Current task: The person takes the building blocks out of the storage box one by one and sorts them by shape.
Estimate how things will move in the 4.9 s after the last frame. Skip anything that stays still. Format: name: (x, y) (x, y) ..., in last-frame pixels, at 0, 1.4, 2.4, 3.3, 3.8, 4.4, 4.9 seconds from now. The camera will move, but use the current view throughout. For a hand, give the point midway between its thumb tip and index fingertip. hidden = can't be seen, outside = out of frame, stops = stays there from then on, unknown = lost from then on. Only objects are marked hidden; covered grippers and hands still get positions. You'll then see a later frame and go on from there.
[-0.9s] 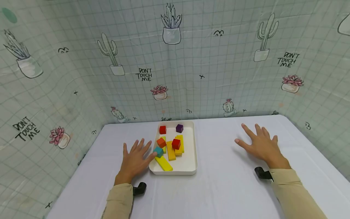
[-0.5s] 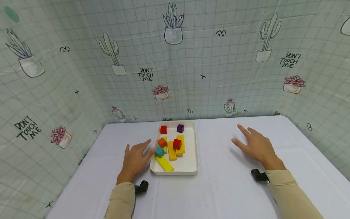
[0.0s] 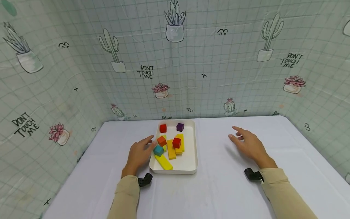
red cube: (177, 143) (177, 143) (177, 143) (177, 143) (177, 142) (178, 139) (182, 134)
right hand: (231, 131) (201, 129) (180, 137) (178, 142) (179, 142) (180, 137) (183, 132)

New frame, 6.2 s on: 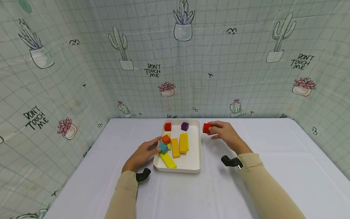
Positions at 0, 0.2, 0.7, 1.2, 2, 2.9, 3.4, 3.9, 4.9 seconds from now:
red cube: (207, 128) (209, 129) (213, 129) (214, 130) (212, 132) stops
right hand: (209, 126) (212, 127) (215, 127) (216, 129) (216, 130) (216, 129) (210, 122) (193, 123) (175, 132)

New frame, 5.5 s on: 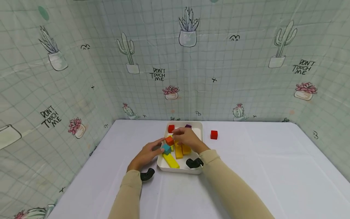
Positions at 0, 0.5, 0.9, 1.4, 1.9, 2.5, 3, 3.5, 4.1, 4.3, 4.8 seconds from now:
orange cube: (170, 141) (170, 141) (170, 140) (170, 141) (170, 141) (172, 137) (175, 136) (179, 136) (188, 135) (189, 134) (197, 133)
right hand: (174, 135) (173, 137) (173, 138) (172, 139) (173, 140) (175, 136) (177, 136) (181, 135) (189, 134) (192, 133) (199, 131)

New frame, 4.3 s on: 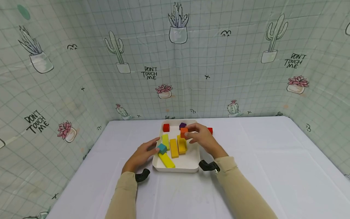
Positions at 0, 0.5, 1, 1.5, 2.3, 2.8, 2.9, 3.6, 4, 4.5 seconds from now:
orange cube: (184, 133) (191, 131) (198, 130) (204, 127) (215, 126) (217, 129) (217, 129) (215, 132) stops
right hand: (186, 131) (193, 129) (200, 127) (207, 125) (218, 124) (219, 126) (219, 127) (218, 129) stops

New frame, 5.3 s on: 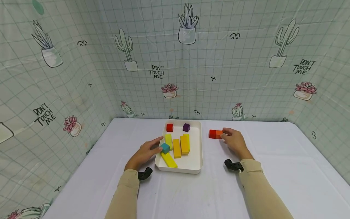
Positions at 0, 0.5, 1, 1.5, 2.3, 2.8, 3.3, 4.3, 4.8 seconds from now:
right hand: (223, 131) (221, 125) (205, 129) (195, 132) (182, 134) (179, 135) (173, 138) (168, 145) (168, 146)

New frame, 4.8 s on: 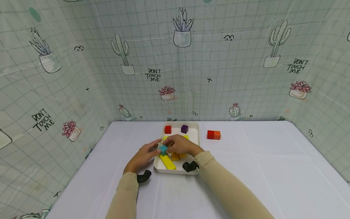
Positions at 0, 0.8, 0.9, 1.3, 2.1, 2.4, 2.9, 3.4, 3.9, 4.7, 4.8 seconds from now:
teal cube: (164, 150) (165, 148) (166, 147) (169, 143) (181, 138) (186, 137) (193, 136) (197, 133) (202, 132) (215, 128) (216, 128)
right hand: (166, 148) (168, 146) (168, 146) (171, 142) (183, 137) (187, 136) (194, 134) (199, 131) (205, 130) (217, 126) (218, 125)

